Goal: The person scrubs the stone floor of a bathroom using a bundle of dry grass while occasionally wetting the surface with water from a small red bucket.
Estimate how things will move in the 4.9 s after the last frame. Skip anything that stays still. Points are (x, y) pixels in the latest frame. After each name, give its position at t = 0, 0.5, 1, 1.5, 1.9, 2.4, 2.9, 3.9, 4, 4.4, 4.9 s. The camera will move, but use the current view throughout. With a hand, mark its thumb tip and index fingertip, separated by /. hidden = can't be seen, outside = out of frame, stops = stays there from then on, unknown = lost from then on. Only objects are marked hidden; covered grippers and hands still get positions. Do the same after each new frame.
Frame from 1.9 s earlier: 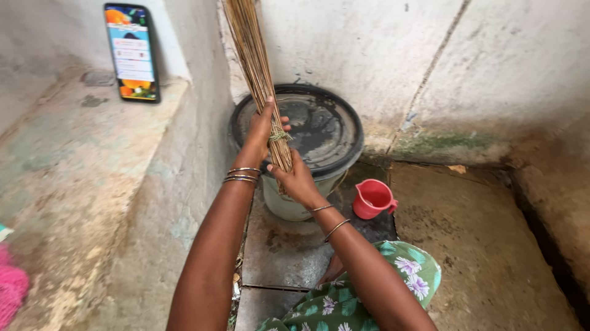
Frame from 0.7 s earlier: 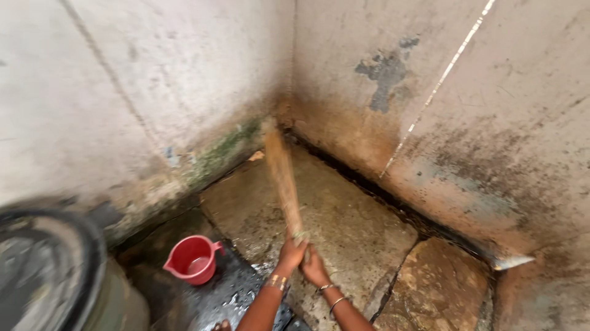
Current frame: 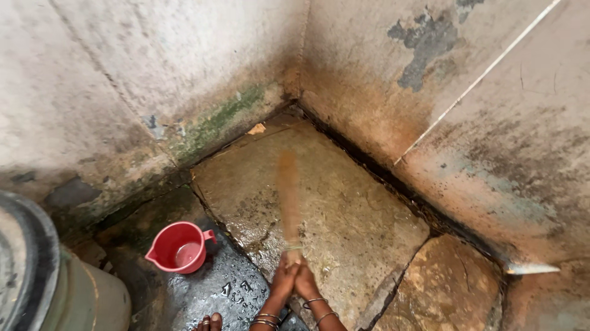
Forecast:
bundled dry grass broom: (290, 211) (328, 216) (313, 208) (262, 201) (312, 196) (332, 210) (283, 202) (297, 202) (271, 205) (332, 212) (297, 203)
left hand: (298, 262)/(284, 249) (314, 265)/(301, 252) (314, 262)/(307, 251) (297, 251)/(284, 239) (302, 248)/(289, 237) (309, 250)/(296, 238) (301, 251)/(291, 238) (304, 254)/(290, 242) (298, 256)/(284, 244) (317, 260)/(309, 246) (316, 259)/(302, 246)
right hand: (286, 263)/(298, 251) (314, 263)/(325, 257) (314, 256)/(320, 253) (295, 249)/(297, 241) (305, 243)/(311, 239) (312, 253)/(326, 249) (302, 254)/(308, 245) (293, 250)/(294, 245) (287, 259)/(291, 250) (325, 252)/(312, 250) (302, 258)/(312, 250)

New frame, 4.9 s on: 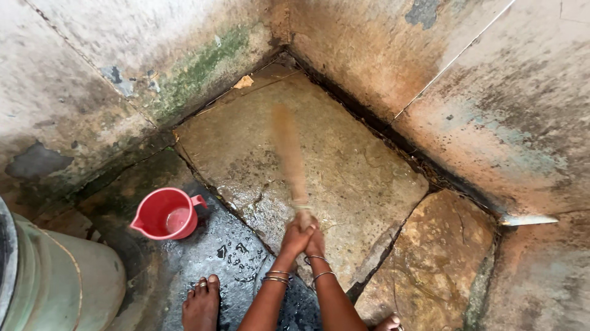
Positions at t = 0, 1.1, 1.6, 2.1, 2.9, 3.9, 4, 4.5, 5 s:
bundled dry grass broom: (293, 167) (275, 170) (325, 171) (309, 168) (324, 193) (341, 193) (351, 194) (312, 184) (271, 191)
left hand: (314, 225)/(299, 211) (294, 223)/(285, 216) (307, 224)/(297, 214) (309, 221)/(302, 211) (315, 245)/(306, 235) (332, 249)/(323, 235) (336, 247)/(325, 232) (325, 247)/(313, 231) (315, 246)/(299, 231)
right hand: (299, 223)/(310, 214) (286, 222)/(286, 222) (306, 220)/(321, 216) (308, 220)/(319, 218) (313, 241)/(324, 241) (331, 238)/(343, 229) (330, 229)/(335, 223) (310, 234)/(321, 222) (301, 242)/(307, 231)

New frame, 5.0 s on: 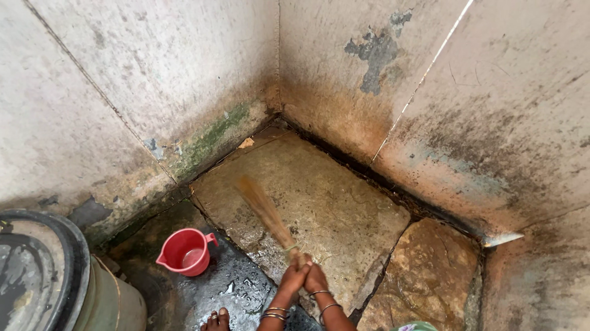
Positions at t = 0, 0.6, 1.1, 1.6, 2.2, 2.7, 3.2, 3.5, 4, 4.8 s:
bundled dry grass broom: (271, 222) (270, 222) (314, 218) (321, 214) (324, 212) (311, 213) (279, 219) (317, 216) (327, 220) (301, 227)
left hand: (310, 264)/(297, 255) (308, 259)/(292, 253) (320, 266)/(308, 255) (319, 263)/(313, 254) (320, 261)/(313, 251) (319, 262)/(314, 255) (311, 262)/(308, 255) (320, 262)/(312, 256) (321, 267)/(315, 259) (326, 270)/(314, 260)
right hand: (299, 264)/(304, 256) (301, 266)/(305, 256) (313, 256)/(313, 256) (313, 252)/(319, 247) (318, 251)/(324, 246) (319, 259)/(328, 249) (308, 260)/(313, 249) (315, 252)/(318, 246) (322, 259)/(331, 255) (309, 270)/(313, 266)

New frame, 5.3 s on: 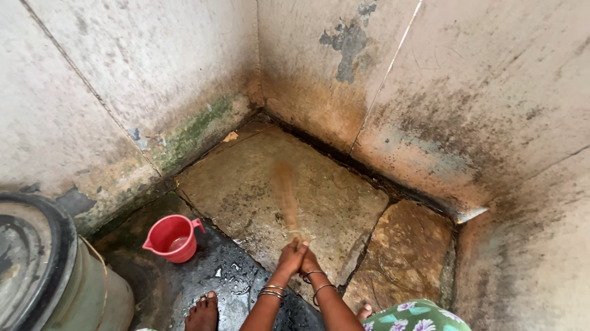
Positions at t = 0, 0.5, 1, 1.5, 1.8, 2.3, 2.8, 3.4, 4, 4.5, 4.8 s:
bundled dry grass broom: (289, 205) (309, 200) (288, 203) (254, 213) (310, 203) (277, 205) (251, 209) (251, 209) (272, 202) (302, 200) (253, 207)
left hand: (308, 243)/(297, 236) (311, 241)/(301, 236) (312, 249)/(299, 238) (297, 248)/(279, 239) (312, 249)/(300, 237) (302, 247)/(290, 238) (289, 246)/(272, 240) (289, 245)/(269, 239) (291, 241)/(274, 235) (304, 239)/(293, 234) (287, 244)/(274, 241)
right hand: (288, 248)/(294, 251) (306, 231)/(302, 236) (296, 241)/(302, 240) (280, 252)/(288, 241) (294, 238)/(301, 233) (286, 245)/(296, 234) (272, 251)/(280, 236) (271, 246)/(273, 239) (276, 236)/(274, 235) (285, 240)/(291, 232) (271, 249)/(277, 238)

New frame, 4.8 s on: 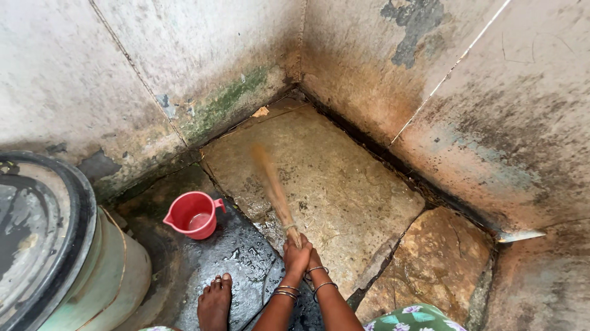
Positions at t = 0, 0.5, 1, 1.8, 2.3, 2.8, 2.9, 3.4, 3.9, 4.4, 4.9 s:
bundled dry grass broom: (277, 196) (325, 194) (334, 198) (331, 196) (310, 193) (271, 201) (297, 193) (267, 195) (355, 201) (300, 194) (283, 194)
left hand: (310, 242)/(295, 235) (324, 242)/(313, 230) (330, 244)/(319, 236) (325, 238)/(309, 226) (320, 239)/(306, 232) (312, 244)/(299, 237) (321, 244)/(311, 236) (300, 235)/(284, 231) (326, 246)/(314, 232) (323, 244)/(310, 233) (305, 242)/(295, 236)
right hand: (292, 244)/(299, 232) (319, 227)/(303, 230) (319, 231)/(309, 233) (301, 234)/(300, 233) (301, 239)/(309, 236) (296, 249)/(305, 235) (309, 244)/(321, 231) (289, 247)/(294, 237) (323, 239)/(339, 235) (312, 244)/(321, 234) (293, 243)/(301, 230)

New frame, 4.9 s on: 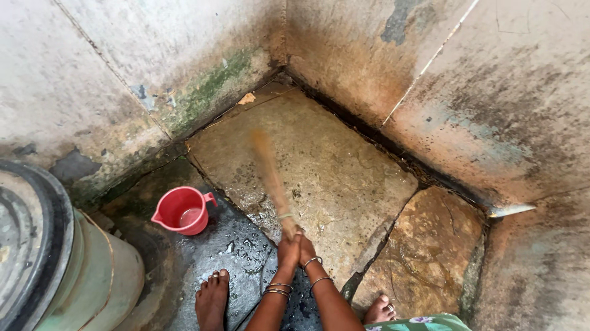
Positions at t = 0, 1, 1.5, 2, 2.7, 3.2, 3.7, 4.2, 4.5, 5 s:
bundled dry grass broom: (275, 186) (272, 190) (292, 188) (327, 193) (326, 189) (253, 187) (309, 176) stops
left hand: (300, 233)/(290, 228) (306, 236)/(288, 229) (306, 240)/(297, 230) (325, 244)/(315, 234) (328, 240)/(320, 236) (295, 224)/(281, 216) (315, 226)/(303, 219) (318, 233)/(300, 224) (314, 222)/(300, 213) (313, 219)/(308, 215)
right hand: (288, 235)/(295, 221) (291, 240)/(300, 228) (293, 229)/(290, 225) (310, 233)/(305, 226) (323, 226)/(310, 221) (280, 232)/(286, 220) (308, 209)/(297, 214) (299, 227)/(310, 216) (304, 217)/(307, 221) (308, 218)/(316, 219)

